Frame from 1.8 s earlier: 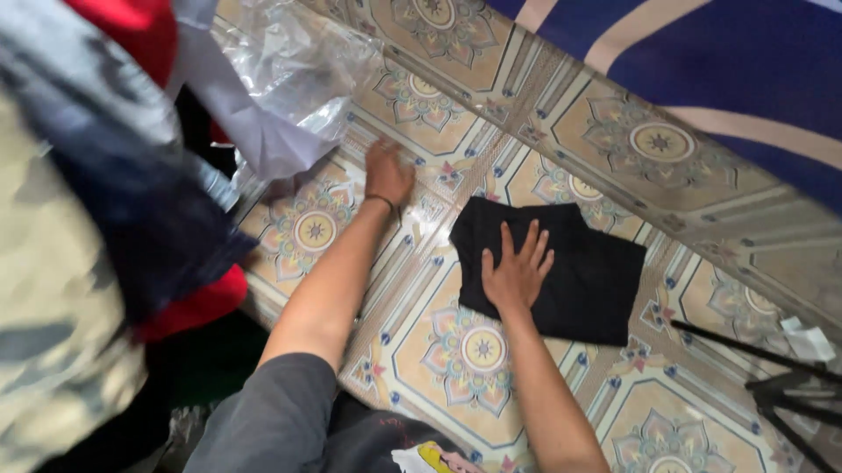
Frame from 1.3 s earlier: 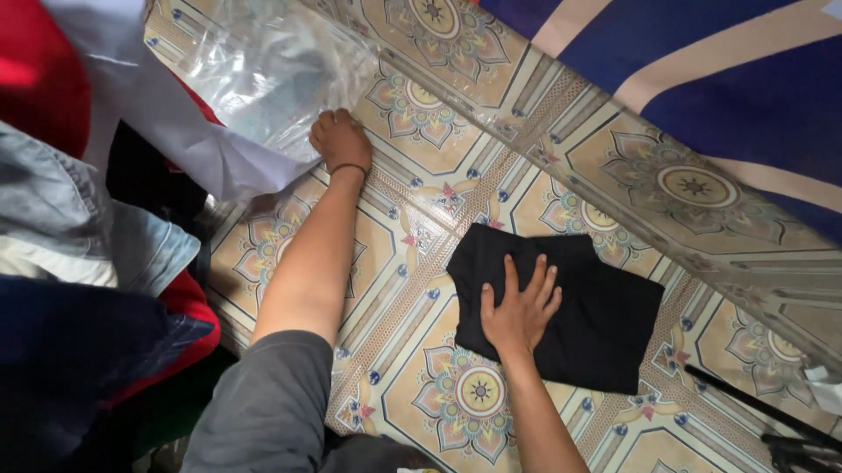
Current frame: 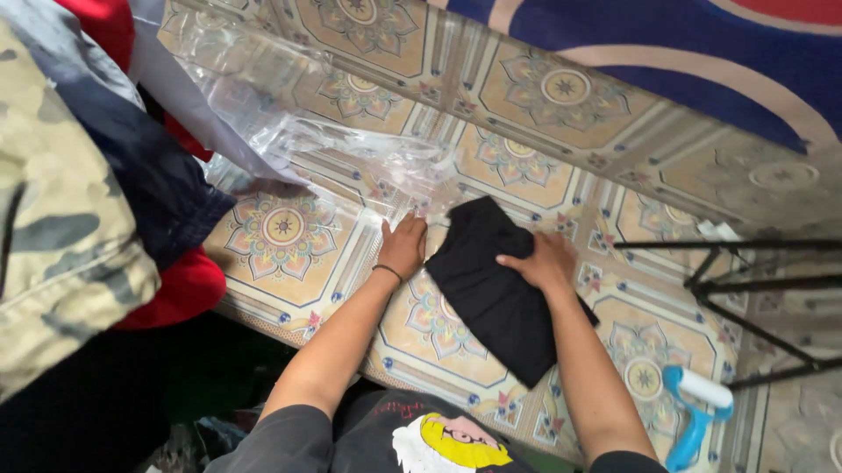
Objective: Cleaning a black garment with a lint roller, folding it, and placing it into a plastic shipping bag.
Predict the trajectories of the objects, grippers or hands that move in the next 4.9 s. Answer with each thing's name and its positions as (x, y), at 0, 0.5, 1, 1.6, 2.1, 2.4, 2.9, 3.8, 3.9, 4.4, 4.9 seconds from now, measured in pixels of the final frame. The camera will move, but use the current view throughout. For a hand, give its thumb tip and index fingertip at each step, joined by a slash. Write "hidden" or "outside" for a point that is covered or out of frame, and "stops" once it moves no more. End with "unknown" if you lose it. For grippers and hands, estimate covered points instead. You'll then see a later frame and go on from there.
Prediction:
black garment: (507, 286) (559, 315) stops
clear plastic bag: (362, 168) (412, 229) (408, 246) (411, 210) (384, 225) (380, 238) (381, 253) (384, 275) (379, 279) (380, 274) (382, 272)
left hand: (425, 232)/(425, 228) (458, 299)/(460, 287) (397, 264)/(394, 243) (416, 254)/(415, 240) (414, 259)/(399, 236) (379, 265)/(370, 269) (388, 309)/(362, 305) (331, 237)/(321, 224) (326, 229)/(307, 209) (399, 271)/(388, 240) (466, 295)/(453, 265)
right hand: (498, 260)/(535, 242) (528, 278)/(551, 257) (458, 274)/(441, 256) (427, 282)/(428, 253) (426, 278)/(433, 253) (460, 258)/(450, 231) (463, 251)/(459, 226) (451, 324)/(445, 281) (452, 325)/(446, 280) (442, 325)/(441, 281) (504, 276)/(518, 250)

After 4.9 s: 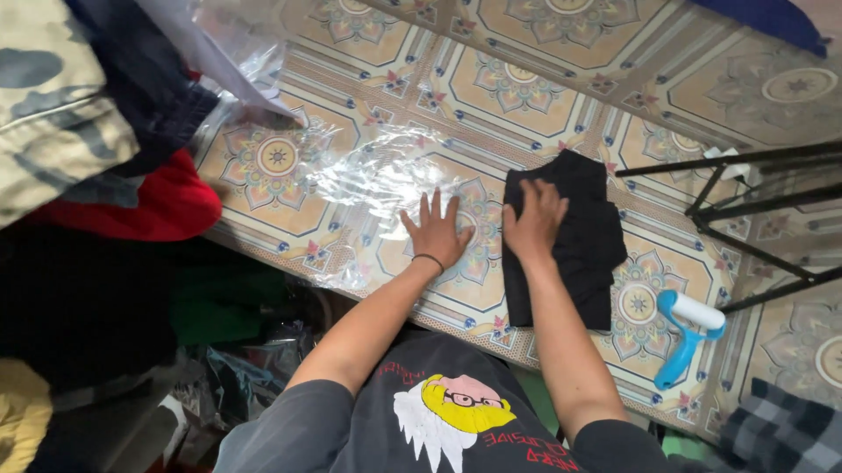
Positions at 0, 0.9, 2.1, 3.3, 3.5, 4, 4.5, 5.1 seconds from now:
black garment: (563, 240) (563, 240) (563, 240) (563, 240) (563, 240) (563, 240) (561, 249) (582, 235)
clear plastic bag: (382, 204) (383, 193) (431, 106) (392, 177) (392, 174) (399, 172) (394, 176) (394, 179)
left hand: (469, 229)/(455, 199) (437, 203)/(435, 204) (406, 153)/(449, 141) (410, 208)/(400, 181) (455, 216)/(455, 199) (432, 196)/(437, 180) (443, 206)/(438, 202) (447, 200)/(440, 201)
right hand: (507, 210)/(523, 182) (468, 215)/(475, 193) (453, 222)/(444, 224) (468, 216)/(457, 212) (470, 222)/(459, 209) (473, 234)/(468, 202) (578, 256)/(631, 245) (599, 248)/(626, 233)

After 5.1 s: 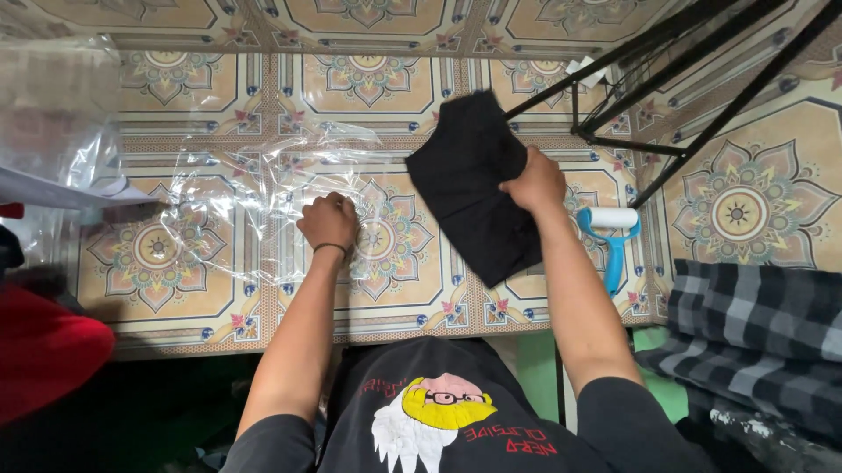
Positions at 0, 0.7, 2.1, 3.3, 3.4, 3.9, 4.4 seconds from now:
black garment: (476, 184) (469, 166) (476, 213) (482, 211) (496, 205) (493, 200) (460, 218)
clear plastic bag: (283, 204) (256, 212) (309, 195) stops
left hand: (347, 201)/(342, 205) (336, 197)/(337, 191) (458, 205)/(436, 196) (486, 236)/(481, 208) (492, 233)/(489, 207) (485, 234)/(487, 214) (463, 246)/(468, 217)
right hand: (502, 188)/(521, 164) (487, 198)/(486, 161) (508, 214)/(534, 207) (507, 214)/(519, 201) (523, 212)/(535, 206) (532, 194)/(543, 175) (488, 264)/(472, 257)

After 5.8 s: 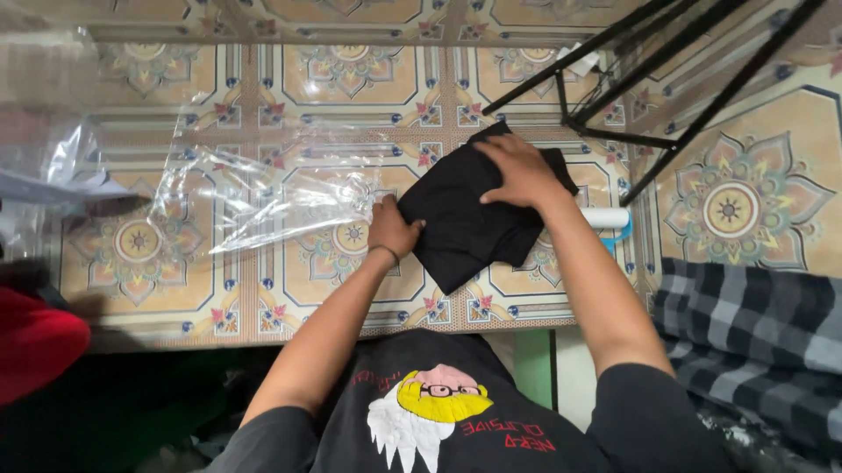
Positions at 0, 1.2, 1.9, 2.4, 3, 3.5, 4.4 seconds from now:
black garment: (480, 210) (472, 206) (480, 199) (454, 184) (405, 171) (407, 174) (411, 219)
clear plastic bag: (270, 184) (270, 184) (270, 184) (273, 192) (247, 210) (257, 221) (245, 221)
left hand: (420, 223)/(393, 199) (447, 205)/(405, 193) (450, 177)/(481, 194) (332, 209)/(297, 177) (325, 225)/(314, 228) (347, 223)/(345, 223) (328, 206)/(332, 208)
right hand: (483, 200)/(479, 145) (492, 200)/(511, 200) (462, 216)/(495, 190) (452, 209)/(469, 175) (413, 191)/(428, 153) (415, 197)/(426, 159) (438, 233)/(421, 202)

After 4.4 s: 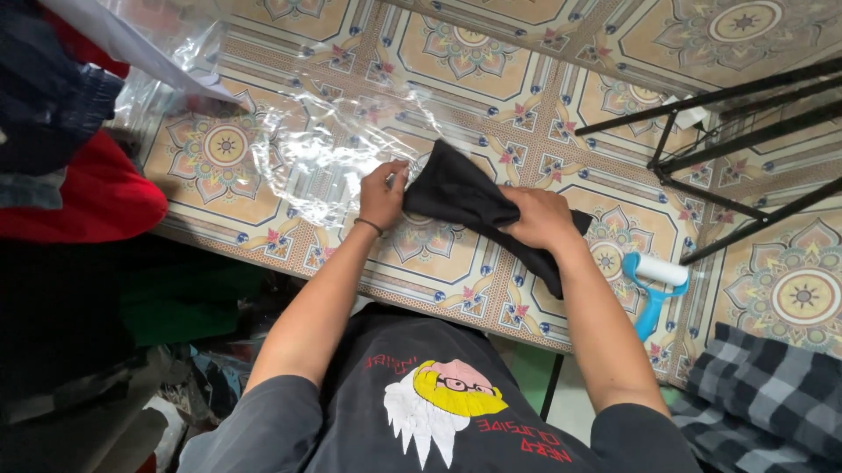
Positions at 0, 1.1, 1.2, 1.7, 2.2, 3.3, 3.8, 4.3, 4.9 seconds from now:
black garment: (480, 208) (454, 139) (463, 132) (454, 145) (434, 152) (443, 136) (444, 131) stops
clear plastic bag: (345, 155) (468, 118) (467, 117) (468, 141) (443, 144) stops
left hand: (406, 170)/(407, 173) (535, 213)/(534, 215) (537, 219)/(534, 214) (467, 181)/(438, 177) (414, 172)/(402, 188) (424, 219)/(424, 206) (413, 220)/(405, 212) (402, 221)/(401, 214) (392, 209)/(367, 189)
right hand: (503, 229)/(495, 194) (470, 183)/(487, 157) (467, 171)/(491, 138) (453, 160)/(469, 124) (482, 151)/(500, 138) (483, 186)/(522, 169) (489, 187)/(525, 176) (479, 182)/(496, 177) (453, 228)/(458, 184)

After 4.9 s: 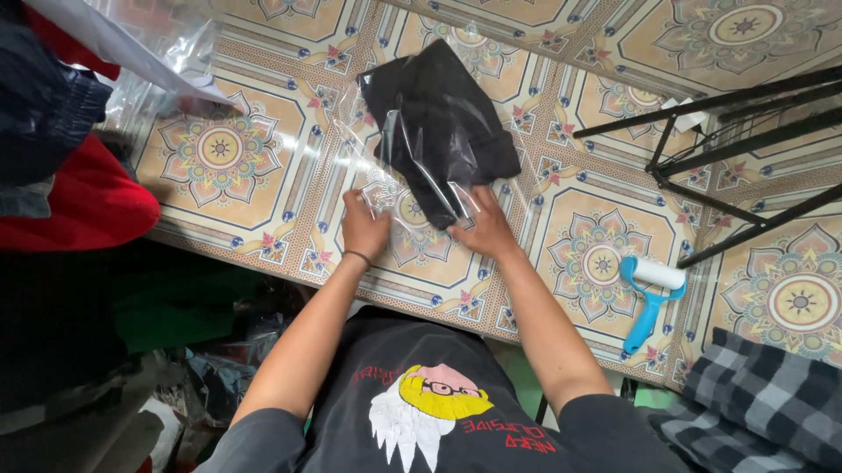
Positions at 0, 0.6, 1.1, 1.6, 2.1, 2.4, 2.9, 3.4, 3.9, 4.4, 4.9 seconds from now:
black garment: (438, 129) (440, 123) (436, 113) (432, 111) (433, 113) (425, 108) (430, 116) (427, 110) (420, 133) (441, 193) (448, 206)
clear plastic bag: (438, 142) (437, 136) (436, 126) (435, 124) (436, 124) (428, 122) (430, 127) (427, 123) (420, 143) (442, 198) (457, 210)
left hand: (387, 213)/(361, 192) (427, 169)/(434, 152) (430, 165)/(440, 145) (423, 166)/(435, 152) (421, 163)/(430, 155) (415, 158)/(425, 150) (427, 172)/(423, 168) (441, 184)/(444, 161) (445, 181)/(422, 159) (450, 221)/(445, 184) (457, 199)/(461, 165)
right hand: (448, 232)/(454, 188) (449, 204)/(449, 192) (428, 194)/(436, 186) (441, 186)/(449, 186) (432, 177)/(441, 165) (418, 193)/(435, 186) (463, 246)/(457, 231) (488, 147)/(515, 114) (465, 155)/(486, 116) (522, 170)/(553, 138) (469, 202)/(483, 174)

